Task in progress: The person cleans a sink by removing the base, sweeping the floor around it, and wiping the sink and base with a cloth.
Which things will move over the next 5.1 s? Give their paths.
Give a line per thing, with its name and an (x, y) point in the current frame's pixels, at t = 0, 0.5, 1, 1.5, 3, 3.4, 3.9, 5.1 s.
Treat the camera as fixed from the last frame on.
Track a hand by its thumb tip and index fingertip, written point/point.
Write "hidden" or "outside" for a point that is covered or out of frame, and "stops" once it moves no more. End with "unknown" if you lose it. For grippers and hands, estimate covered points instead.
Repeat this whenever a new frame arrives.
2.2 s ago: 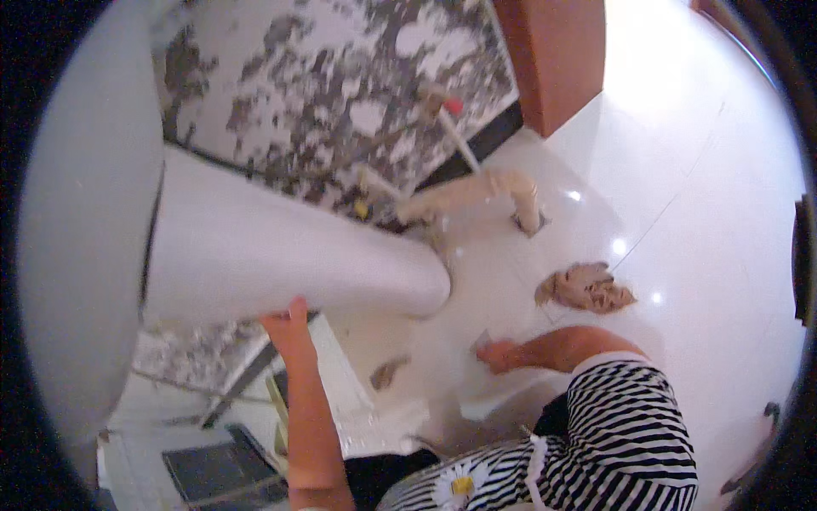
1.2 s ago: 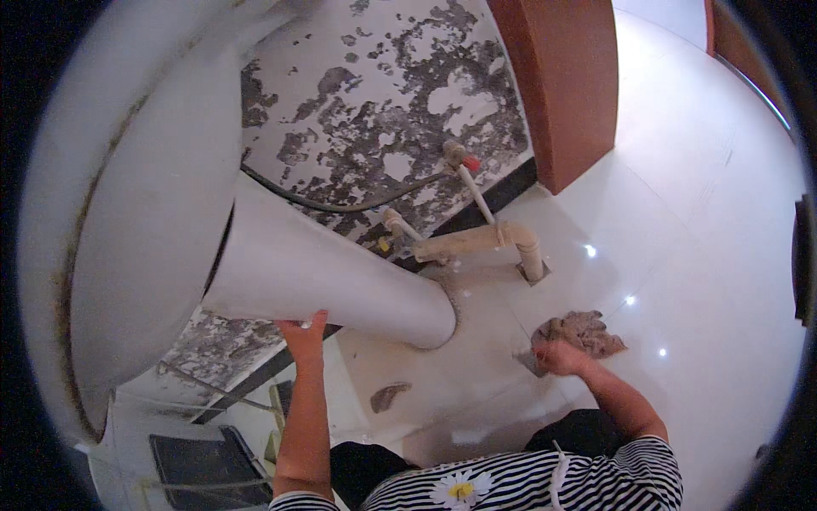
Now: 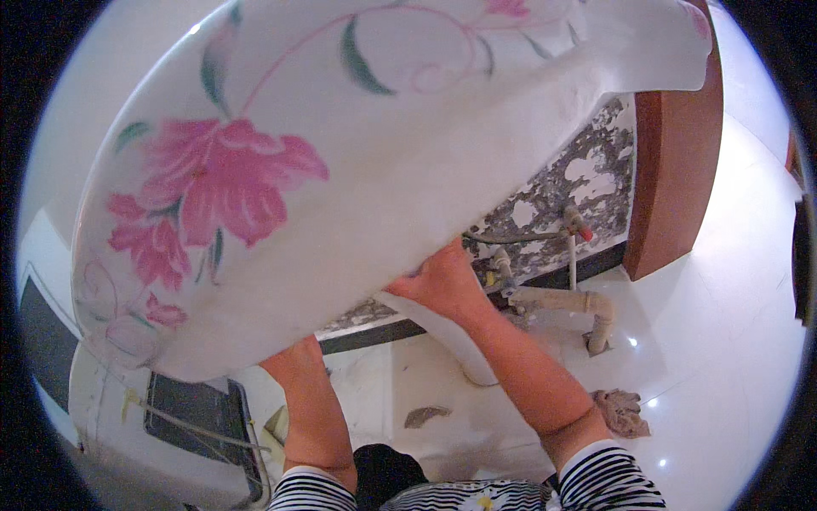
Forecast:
white ceramic sink pedestal: (447, 326) (447, 326) (432, 284) (426, 278) (435, 280) (440, 302) stops
olive green long-handled broom: (271, 331) (271, 331) (271, 331) (271, 331) (271, 331) (271, 331) (271, 331) (233, 332)
left hand: (234, 300)/(223, 278) (264, 286)/(211, 280) (220, 322)/(195, 269) (208, 322)/(193, 260) (287, 281)/(198, 303) (226, 325)/(181, 318) (255, 316)/(201, 307) (260, 354)/(258, 355)
right hand: (380, 292)/(414, 200) (368, 280)/(417, 198) (463, 326)/(475, 269) (458, 327)/(472, 266) (420, 329)/(462, 270) (486, 295)/(491, 265) (667, 272)/(663, 241) (442, 252)/(495, 203)

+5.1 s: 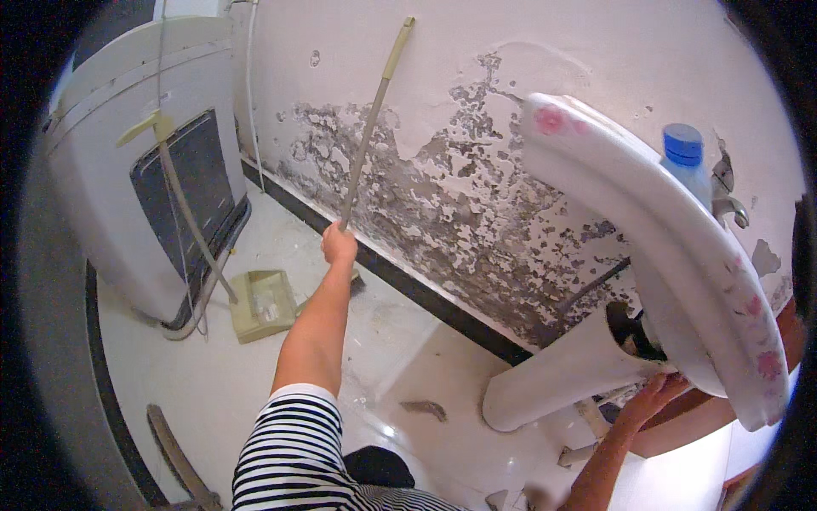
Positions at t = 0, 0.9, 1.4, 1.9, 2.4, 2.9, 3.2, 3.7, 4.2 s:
white ceramic sink pedestal: (568, 374) (568, 374) (568, 374) (568, 374) (568, 374) (581, 367) stops
olive green long-handled broom: (355, 185) (303, 227) (420, 349) outside outside (620, 472) (631, 484) (646, 474) (647, 497)
left hand: (349, 228)/(341, 224) (328, 261)/(328, 269) (441, 421)/(438, 421) (534, 510)/(546, 500) (527, 431)/(533, 403) (561, 392)/(549, 350) stops
right hand: (665, 371)/(692, 371) (669, 381)/(687, 381) (585, 465)/(626, 426) outside/(576, 509) outside (603, 454)/(605, 452) (611, 474)/(611, 474) (629, 462)/(629, 465) (627, 485)/(624, 490)

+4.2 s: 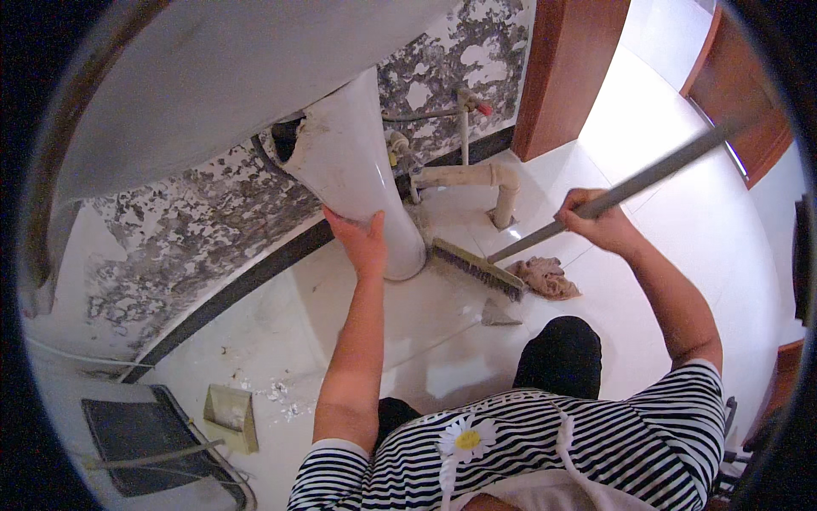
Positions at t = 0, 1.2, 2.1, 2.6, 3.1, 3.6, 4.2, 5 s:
olive green long-handled broom: (600, 204) (569, 193) (574, 189) (573, 174) (574, 170) (584, 185) (589, 216) (609, 241)
left hand: (382, 213)/(325, 204) (373, 217)/(322, 202) (373, 229)/(336, 214) (368, 228)/(331, 216) (372, 230)/(332, 214) stops
right hand: (558, 214)/(564, 219) (534, 185)/(532, 196) (542, 183)/(541, 193) (537, 173)/(538, 183) (540, 167)/(541, 177) (550, 180)/(550, 193) (557, 198)/(553, 202) (574, 217)/(570, 223)

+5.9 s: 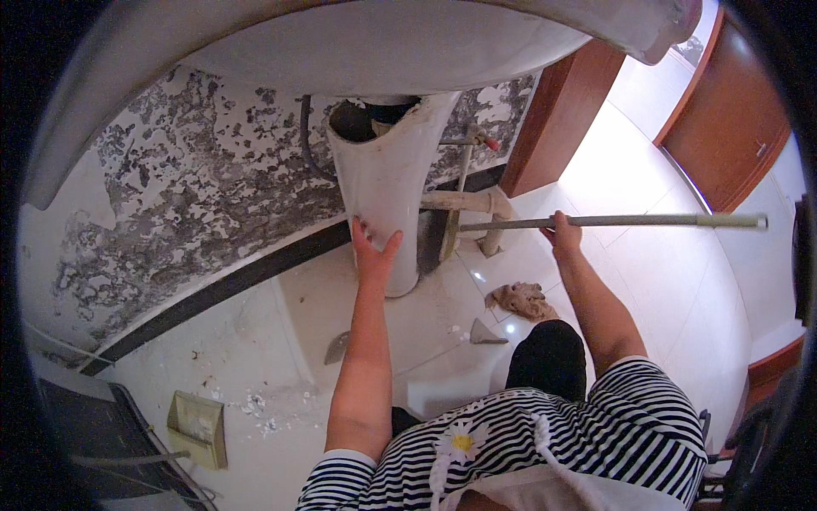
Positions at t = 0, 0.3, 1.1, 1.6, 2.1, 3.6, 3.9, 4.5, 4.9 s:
olive green long-handled broom: (587, 221) (598, 229) (561, 188) (614, 260) (614, 236) (578, 330) (633, 322) (735, 229) (713, 170)
left hand: (398, 234)/(358, 217) (397, 235)/(357, 217) (400, 229)/(359, 216) (395, 232)/(357, 221) (383, 222)/(337, 202) (307, 296)/(287, 295) (240, 390)/(252, 372) (709, 295)/(699, 345) (664, 77)/outside
right hand: (556, 213)/(553, 218) (565, 221)/(562, 225) (510, 210)/(515, 212) (571, 270)/(572, 272) (582, 252)/(581, 256) (557, 322)/(554, 310) (637, 329)/(608, 314) (734, 229)/(721, 231) (707, 166)/(705, 175)

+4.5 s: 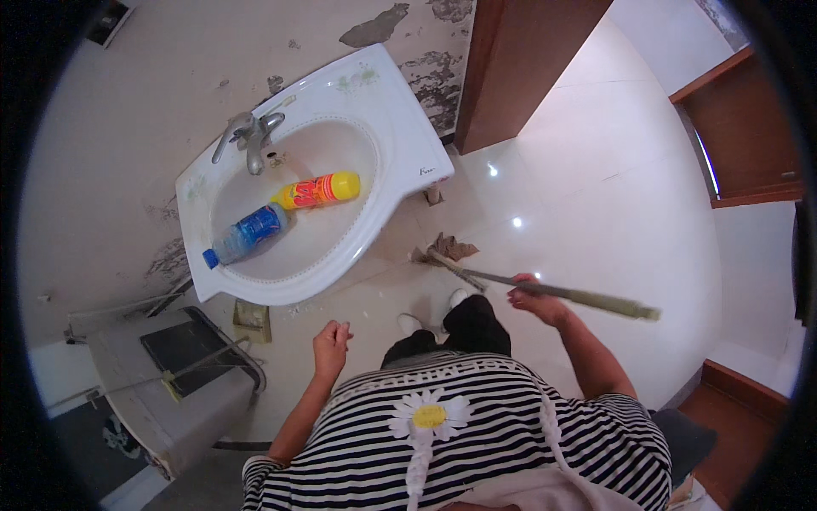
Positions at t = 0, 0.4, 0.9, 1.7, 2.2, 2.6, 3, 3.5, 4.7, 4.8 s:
olive green long-handled broom: (530, 286) (593, 214) (513, 127) (513, 123) (495, 140) (499, 137) (495, 138) (509, 149) (503, 143) (499, 141)
left hand: (345, 326)/(343, 332) (384, 248)/(350, 215) (375, 245)/(342, 210) (379, 245)/(344, 210) (379, 246)/(347, 213) stops
right hand: (520, 287)/(513, 282) (581, 211)/(582, 214) (497, 129)/(494, 127) (502, 126)/(503, 130) (486, 136)/(484, 134) (487, 134)/(486, 133) (483, 137)/(481, 134) (503, 148)/(502, 148) (493, 142)/(491, 141) (491, 140)/(489, 138)

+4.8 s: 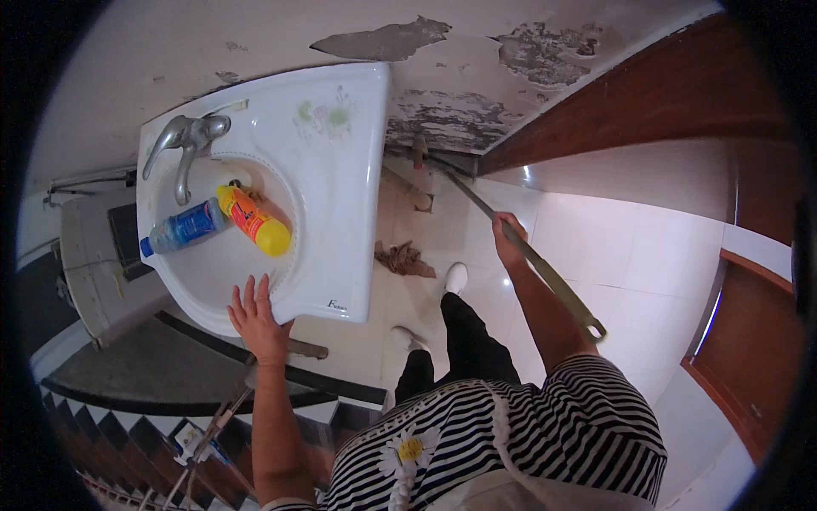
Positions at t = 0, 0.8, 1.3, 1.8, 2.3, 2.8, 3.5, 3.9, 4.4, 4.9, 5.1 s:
olive green long-handled broom: (506, 230) (539, 261) (520, 306) (451, 331) (418, 314) (406, 341) (396, 321) (401, 317) (412, 317) (533, 344) (549, 303)
left hand: (289, 317)/(263, 277) (290, 311)/(266, 274) (292, 307)/(264, 275) (290, 303)/(274, 265) (290, 301)/(277, 267) (282, 291)/(281, 263) (298, 292)/(280, 261) (286, 292)/(278, 263) (291, 293)/(280, 262) (290, 300)/(277, 265) (290, 304)/(274, 267)
right hand: (498, 222)/(497, 218) (534, 253)/(533, 252) (520, 302)/(518, 299) (445, 325)/(446, 322) (404, 308)/(413, 296) (414, 373)/(418, 375) (391, 340)/(396, 338) (396, 329)/(400, 330) (419, 338)/(421, 336) (567, 387)/(563, 361) (588, 332)/(580, 313)

